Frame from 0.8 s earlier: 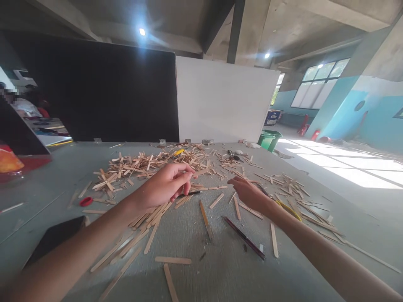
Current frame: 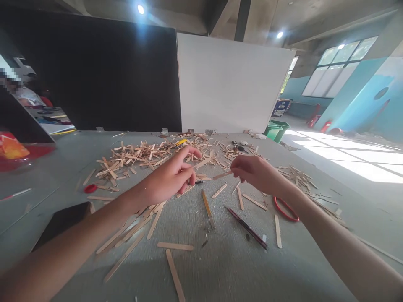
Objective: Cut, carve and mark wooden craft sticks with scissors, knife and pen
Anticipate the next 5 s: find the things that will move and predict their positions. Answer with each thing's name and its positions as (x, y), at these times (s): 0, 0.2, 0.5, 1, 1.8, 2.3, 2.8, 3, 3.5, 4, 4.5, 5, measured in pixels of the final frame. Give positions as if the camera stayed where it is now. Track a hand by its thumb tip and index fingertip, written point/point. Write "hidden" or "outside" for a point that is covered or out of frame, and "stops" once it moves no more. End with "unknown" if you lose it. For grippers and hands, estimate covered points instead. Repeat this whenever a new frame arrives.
yellow utility knife: (208, 209) (208, 209) (208, 209) (208, 209) (208, 209) (208, 209) (203, 206) (202, 205) (198, 202) (192, 217) stops
wooden craft stick: (200, 164) (201, 166) (202, 170) (200, 180) (194, 165) (185, 164) (176, 163) (182, 161) (189, 164) (188, 163) (185, 158) (185, 158)
thin wooden craft stick: (222, 174) (214, 184) (214, 190) (218, 177) (193, 174) (185, 172) (190, 175) (198, 177) (216, 188) (207, 176) (203, 172) (210, 177)
wooden craft stick: hidden hidden hidden hidden hidden hidden hidden hidden hidden (220, 179) (221, 178) (215, 191)
left hand: (194, 175)/(201, 163) (200, 177)/(206, 180) (205, 179)/(208, 172) (212, 186)/(214, 197) (188, 164)/(185, 176) (185, 167)/(181, 168) (187, 168)/(187, 172) (191, 168)/(194, 170) (198, 173)/(206, 180) (200, 170)/(206, 174) (196, 166)/(203, 169) (197, 166)/(203, 168)
right hand: (234, 168)/(233, 173) (226, 178)/(225, 182) (225, 181)/(224, 186) (230, 168)/(228, 170) (283, 138)/(280, 148) (210, 209)/(204, 201) (187, 210)/(179, 208) (171, 206)/(166, 205) (178, 230)/(180, 235) (220, 185)/(225, 178) (232, 179)/(225, 188) (227, 199)/(226, 192)

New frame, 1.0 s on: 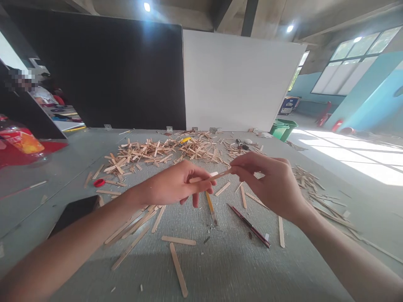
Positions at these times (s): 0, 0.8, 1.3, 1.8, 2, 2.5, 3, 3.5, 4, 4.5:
yellow utility knife: (211, 207) (211, 207) (211, 207) (206, 203) (204, 202) (200, 199) (194, 213) stops
wooden craft stick: (203, 177) (198, 163) (189, 161) (180, 160) (185, 158) (192, 161) (191, 160) (189, 155) stops
thin wooden craft stick: (220, 174) (196, 171) (188, 170) (193, 172) (200, 175) (218, 185) (210, 173) (206, 168) (213, 174) (212, 174)
wooden craft stick: hidden hidden hidden hidden hidden hidden (223, 177) (224, 175) (218, 187) (217, 194)
left hand: (215, 183)/(216, 195) (192, 161)/(188, 173) (189, 164)/(184, 166) (190, 165)/(190, 170) (194, 165)/(198, 167) (201, 170)/(209, 177) (203, 167)/(209, 171) (200, 163)/(206, 166) stops
right hand: (233, 166)/(231, 168) (288, 136)/(285, 147) (213, 206)/(207, 198) (190, 207)/(182, 205) (175, 202)/(170, 201) (181, 225)/(183, 230) (223, 182)/(228, 176) (235, 177)/(227, 185) (229, 196)/(229, 189) (230, 210)/(229, 193)

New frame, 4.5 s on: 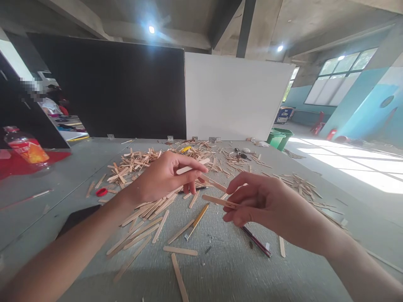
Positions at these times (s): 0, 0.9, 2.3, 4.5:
yellow utility knife: (198, 220) (198, 220) (198, 220) (250, 192)
wooden craft stick: (193, 166) (196, 168) (199, 169) (184, 163)
wooden craft stick: (219, 201) (227, 186) (226, 180) hidden
left hand: (202, 174)/(208, 176) (206, 178)/(213, 178) (211, 179)/(213, 181) (195, 171)/(196, 176)
right hand: (231, 217)/(230, 201) (235, 189)/(231, 192) (236, 185)/(240, 190) (249, 189)/(254, 191)

